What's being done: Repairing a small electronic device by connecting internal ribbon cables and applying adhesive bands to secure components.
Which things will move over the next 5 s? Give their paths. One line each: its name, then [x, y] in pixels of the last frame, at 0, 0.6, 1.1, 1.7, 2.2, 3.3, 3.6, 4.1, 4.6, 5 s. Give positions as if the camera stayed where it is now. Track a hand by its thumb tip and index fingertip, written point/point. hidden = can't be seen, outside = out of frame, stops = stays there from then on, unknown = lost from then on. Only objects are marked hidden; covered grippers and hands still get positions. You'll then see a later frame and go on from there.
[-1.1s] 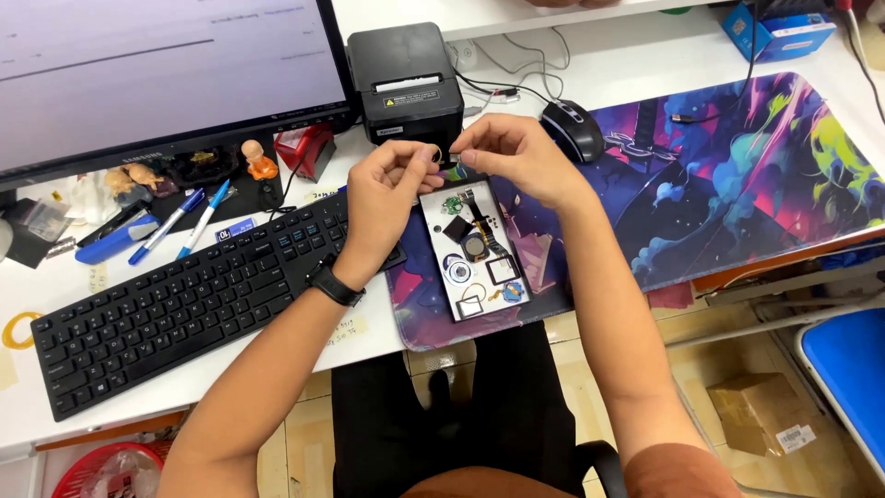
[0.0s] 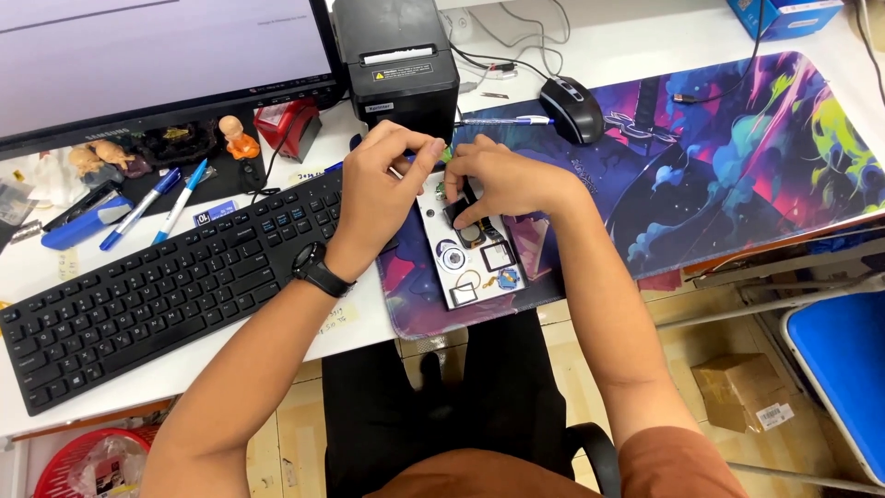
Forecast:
small black square screen panel: [458, 212] [460, 142] [448, 152] [440, 134] [447, 139] stops
left hand: [435, 143]/[438, 146] [461, 208]/[453, 203] [453, 175]/[446, 133] [430, 142]/[415, 104] [423, 131]/[426, 122] [429, 144]/[435, 138] stops
right hand: [458, 232]/[455, 205] [465, 151]/[458, 142] [452, 157]/[450, 146] [453, 146]/[449, 139] [455, 138]/[453, 134] [451, 143]/[448, 134] [451, 144]/[448, 134] [451, 143]/[449, 134] [453, 141]/[449, 128] [454, 140]/[449, 127]

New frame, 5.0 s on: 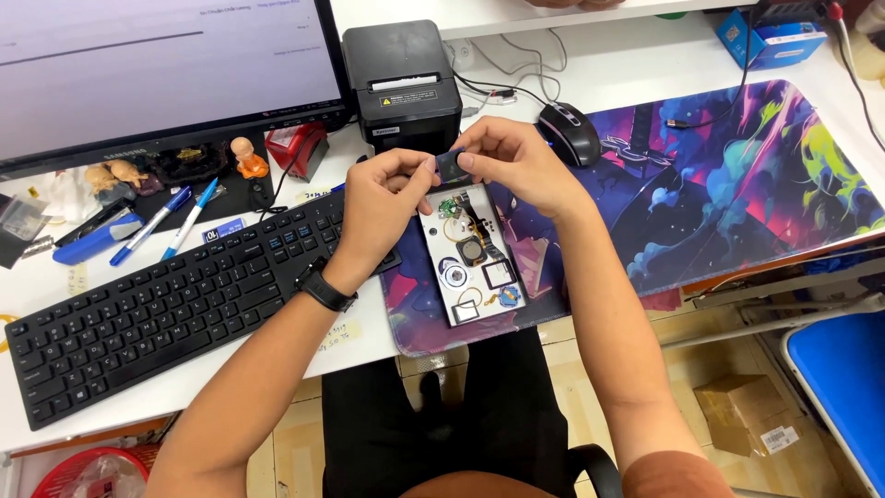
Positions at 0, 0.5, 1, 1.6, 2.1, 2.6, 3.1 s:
small black square screen panel: [449, 166] [451, 160] [433, 147] [438, 154] [448, 180] [448, 206] [448, 217]
left hand: [430, 163]/[437, 161] [454, 184]/[442, 139] [435, 166]/[425, 130] [438, 172]/[432, 137] [446, 197]/[449, 162] [444, 221]/[453, 191] [446, 231]/[448, 205]
right hand: [458, 163]/[453, 151] [458, 163]/[455, 151] [464, 198]/[461, 185] [462, 200]/[460, 191] [467, 204]/[462, 193] [469, 202]/[471, 199] [460, 188]/[464, 187]

